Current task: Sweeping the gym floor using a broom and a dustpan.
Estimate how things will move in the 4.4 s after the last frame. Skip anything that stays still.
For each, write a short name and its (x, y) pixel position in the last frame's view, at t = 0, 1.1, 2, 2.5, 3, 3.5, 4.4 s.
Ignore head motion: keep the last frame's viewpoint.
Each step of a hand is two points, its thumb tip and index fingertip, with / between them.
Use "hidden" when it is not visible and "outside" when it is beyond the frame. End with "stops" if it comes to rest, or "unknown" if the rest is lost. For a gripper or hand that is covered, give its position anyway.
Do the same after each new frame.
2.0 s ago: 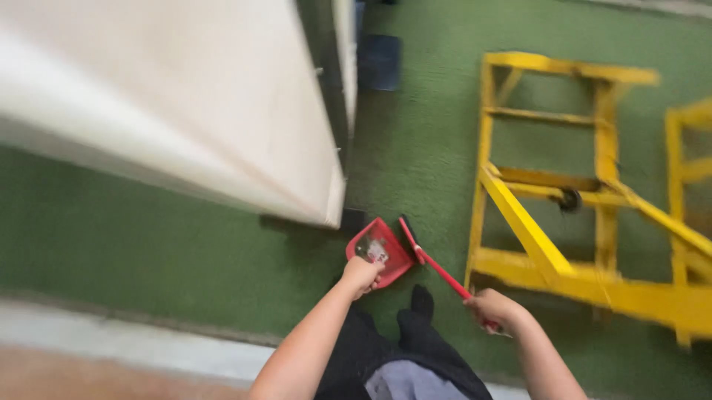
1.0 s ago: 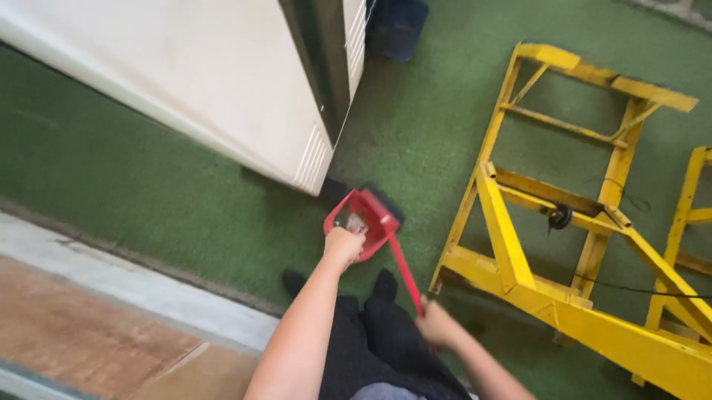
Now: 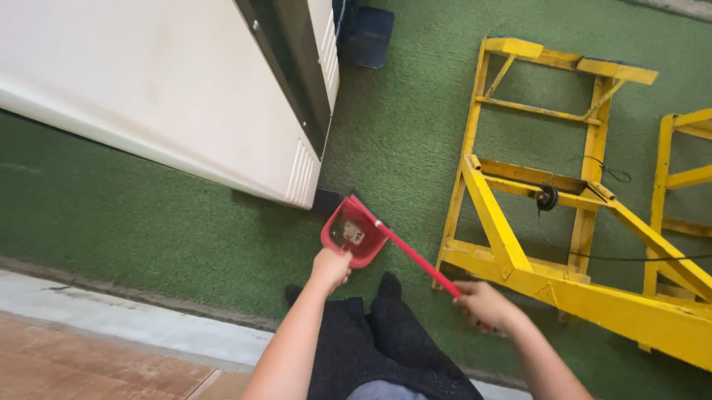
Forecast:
red long-handled dustpan: (354, 232) (377, 224) (369, 176) (369, 137) (365, 128) (360, 127) (359, 131)
red broom with black bristles: (402, 244) (418, 230) (414, 145) (435, 86) (400, 136) (411, 59) (399, 70)
left hand: (349, 255)/(350, 262) (382, 247)/(385, 254) (364, 183)/(366, 193) (368, 161)/(371, 167) (372, 145)/(376, 152) (367, 147)/(370, 156) (370, 142)/(376, 150)
right hand: (457, 304)/(448, 287) (476, 277)/(462, 267) (449, 188)/(447, 199) (482, 119)/(473, 123) (437, 165)/(444, 173) (442, 92)/(440, 93) (439, 99)/(434, 102)

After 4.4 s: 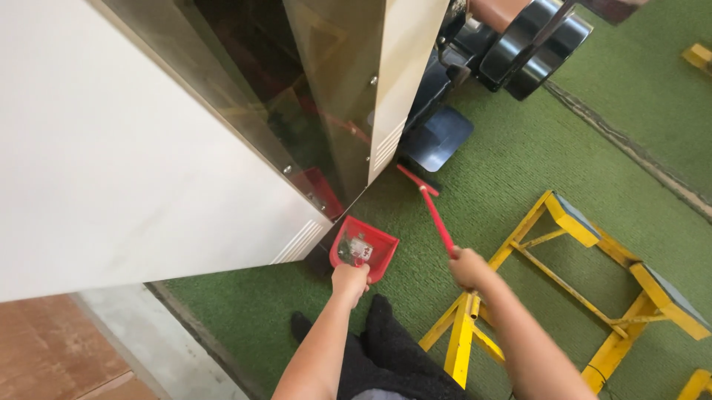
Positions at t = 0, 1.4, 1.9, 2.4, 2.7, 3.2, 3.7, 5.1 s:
red long-handled dustpan: (363, 249) (355, 257) (364, 276) (371, 283) (370, 284) (360, 279) (430, 256) (486, 235)
red broom with black bristles: (433, 211) (378, 298) (411, 343) (405, 330) (409, 328) (370, 302) (491, 271) (552, 239)
left hand: (366, 266)/(367, 276) (349, 277)/(343, 286) (340, 289)/(334, 293) (348, 292)/(341, 296) (347, 292)/(340, 296) (335, 281)/(329, 286) (380, 268)/(381, 265) (459, 250)/(451, 251)
right hand: (453, 261)/(449, 257) (368, 377)/(375, 351) (371, 388)/(376, 377) outside/(388, 387) (362, 370)/(365, 363) (356, 370)/(355, 363) (479, 334)/(473, 331) (542, 301)/(541, 287)

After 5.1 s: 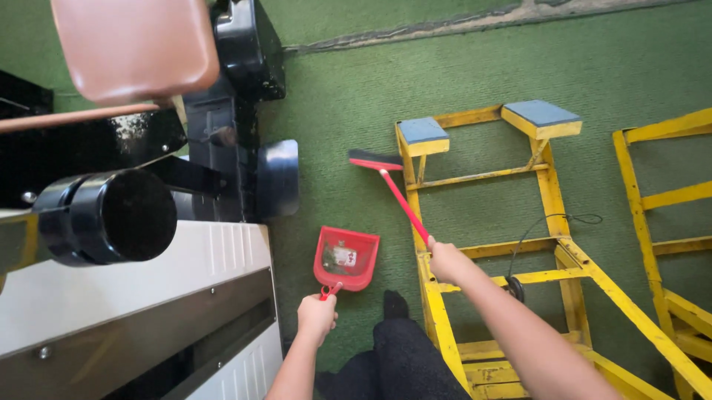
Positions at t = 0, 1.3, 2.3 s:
red long-handled dustpan: (345, 258) (301, 282) (287, 328)
red broom with black bristles: (399, 198) (336, 280) (336, 325)
left hand: (332, 297)/(333, 298) (292, 337)/(297, 339) (275, 372)/(278, 378)
right hand: (435, 255)/(429, 239) (391, 334)/(380, 306) (377, 388)/(373, 365)

